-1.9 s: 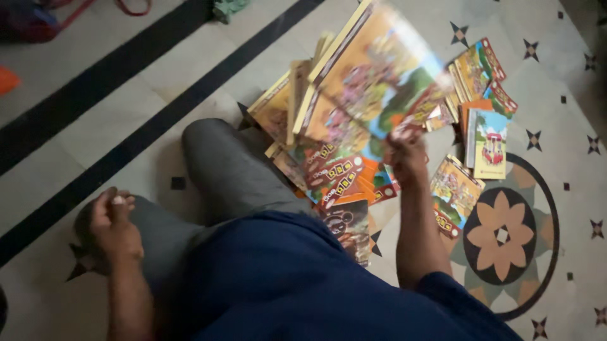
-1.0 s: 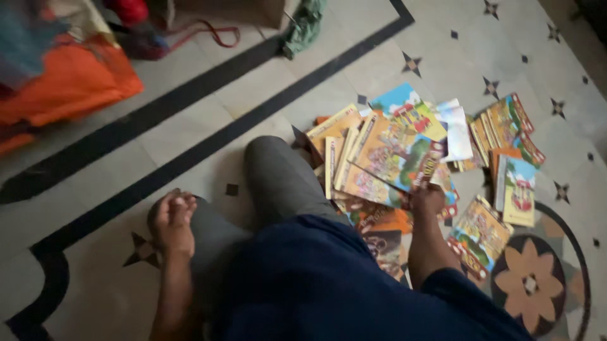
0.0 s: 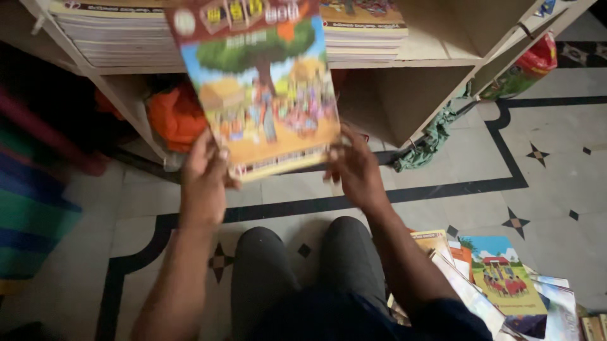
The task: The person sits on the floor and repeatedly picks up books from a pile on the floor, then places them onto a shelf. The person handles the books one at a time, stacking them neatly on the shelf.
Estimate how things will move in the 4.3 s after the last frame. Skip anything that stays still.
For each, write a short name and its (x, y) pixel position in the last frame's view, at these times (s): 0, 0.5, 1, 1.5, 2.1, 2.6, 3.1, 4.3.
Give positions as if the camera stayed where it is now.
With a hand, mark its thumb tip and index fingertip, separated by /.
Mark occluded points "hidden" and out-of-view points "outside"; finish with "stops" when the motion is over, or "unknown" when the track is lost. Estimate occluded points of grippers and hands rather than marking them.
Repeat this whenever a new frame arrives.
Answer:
book with tree and village cover: (261, 83) outside outside outside outside (352, 1) stops
book with tree and village cover: (467, 292) (467, 292) (467, 292) (467, 292) (467, 292) (467, 292) (467, 292) (443, 309)
left hand: (228, 152)/(219, 126) (298, 9)/outside (300, 11)/(304, 2) (309, 34)/(305, 13) (311, 35)/(307, 18) (313, 37)/(309, 18) (312, 38)/(310, 14) (277, 233)/(274, 219)
right hand: (333, 154)/(338, 127) (400, 12)/outside (397, 11)/(395, 8) (398, 17)/(395, 17) (383, 28)/(396, 27) (377, 44)/(397, 24) (391, 50)/(416, 26) (461, 312)/(481, 311)

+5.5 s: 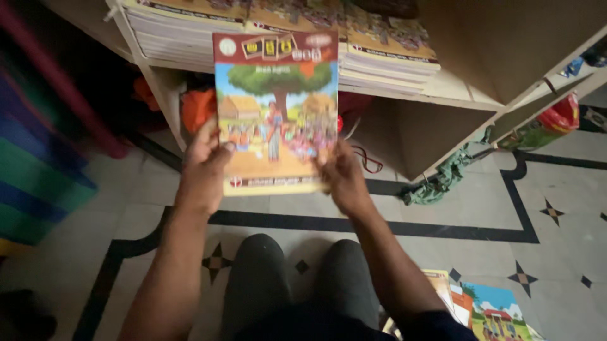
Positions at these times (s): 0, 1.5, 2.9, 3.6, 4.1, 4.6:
book with tree and village cover: (277, 112) outside hidden hidden hidden (215, 3)
book with tree and village cover: hidden hidden outside (489, 289) (321, 193) (334, 210)
left hand: (234, 141)/(228, 114) (148, 14)/(148, 8) (316, 256)/(315, 242) (348, 258)/(346, 242) (316, 226)/(321, 204) (302, 204)/(317, 201)
right hand: (320, 158)/(322, 136) (225, 32)/(225, 14) outside (513, 292)/(517, 290) (353, 249)/(366, 222) (393, 201)/(365, 194)

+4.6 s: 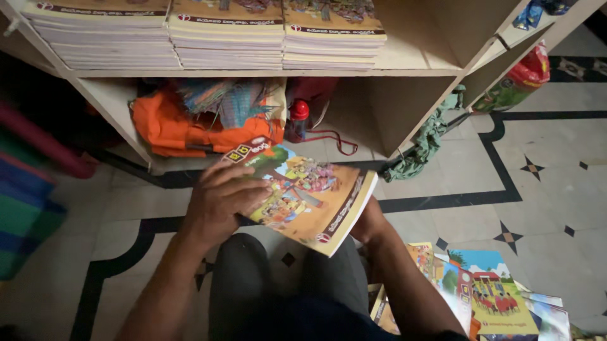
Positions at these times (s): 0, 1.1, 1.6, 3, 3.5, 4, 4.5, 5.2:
book with tree and village cover: (294, 196) outside outside (230, 1) stops
book with tree and village cover: (451, 289) (451, 289) (451, 289) (451, 289) (459, 293) (475, 248) stops
book with tree and village cover: hidden hidden hidden hidden (398, 311) (410, 308) (419, 299) (419, 299)
left hand: (254, 195)/(269, 190) (181, 37)/(180, 11) (189, 29)/outside (181, 28)/(178, 7) (186, 33)/(183, 19) (219, 44)/(218, 21) (267, 162)/(259, 160) (302, 224)/(294, 214)
right hand: (355, 178)/(328, 175) (311, 23)/(304, 11) outside (319, 104)/(321, 98) (422, 302)/(441, 288) (418, 290)/(439, 286) (463, 267)/(480, 273) (445, 240)/(460, 241)

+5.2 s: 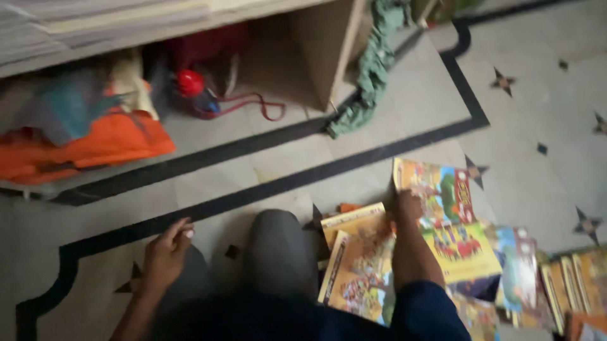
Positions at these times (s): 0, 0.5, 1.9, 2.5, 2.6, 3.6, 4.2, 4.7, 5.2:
book with tree and village cover: (434, 192) (288, 165) outside outside outside outside outside outside outside
left hand: (190, 232)/(187, 218) (190, 219)/(205, 195) outside outside outside outside outside outside outside
right hand: (391, 195)/(408, 192) (314, 221)/(301, 214) outside outside outside outside outside outside outside

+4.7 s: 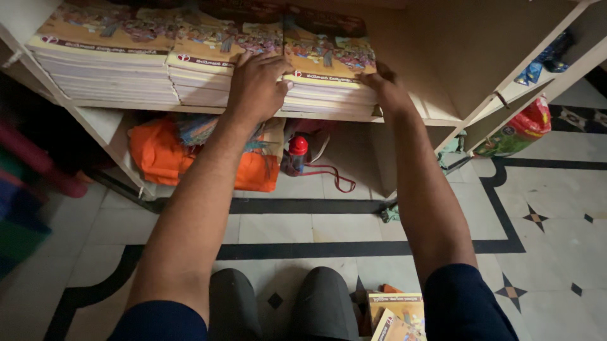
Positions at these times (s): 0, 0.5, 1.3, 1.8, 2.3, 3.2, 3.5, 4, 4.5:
book with tree and village cover: (396, 330) (396, 330) outside (390, 333) (245, 280) (135, 108) (90, 30) (82, 19) (88, 13)
left hand: (290, 83)/(291, 71) (291, 86)/(290, 69) (276, 268)/(275, 255) (281, 287)/(280, 266) (238, 262)/(240, 241) (122, 170)/(120, 142) (43, 64)/(38, 40) (28, 27)/(27, 17) (51, 42)/(57, 31)
right hand: (363, 76)/(361, 63) (417, 91)/(414, 83) outside/(434, 332) (421, 310)/(427, 303) (299, 235)/(299, 221) (250, 132)/(246, 113) (183, 30)/(185, 42) (162, 44)/(155, 27) (165, 64)/(169, 51)

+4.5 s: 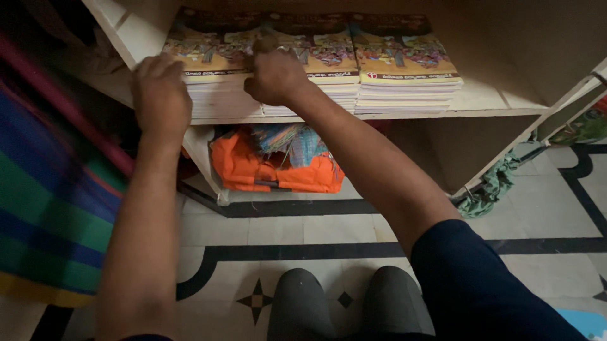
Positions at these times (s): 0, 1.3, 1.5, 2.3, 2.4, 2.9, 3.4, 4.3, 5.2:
book with tree and village cover: (213, 47) (249, 78) stops
book with tree and village cover: (520, 316) (520, 316) (520, 316) (513, 315) (507, 314) (546, 321) (416, 238) (329, 60) (329, 61)
left hand: (172, 74)/(176, 65) (212, 167)/(212, 149) (269, 228)/(262, 216) (367, 281)/(366, 265) (369, 282)/(368, 265) (387, 301)/(394, 268) (310, 252)/(308, 237) (269, 65)/(269, 56) (280, 92)/(273, 71)
right hand: (252, 82)/(254, 70) (307, 198)/(308, 179) (399, 271)/(401, 259) outside outside (441, 302)/(433, 299) (405, 232)/(416, 207) (355, 63)/(351, 52) (345, 70)/(353, 69)

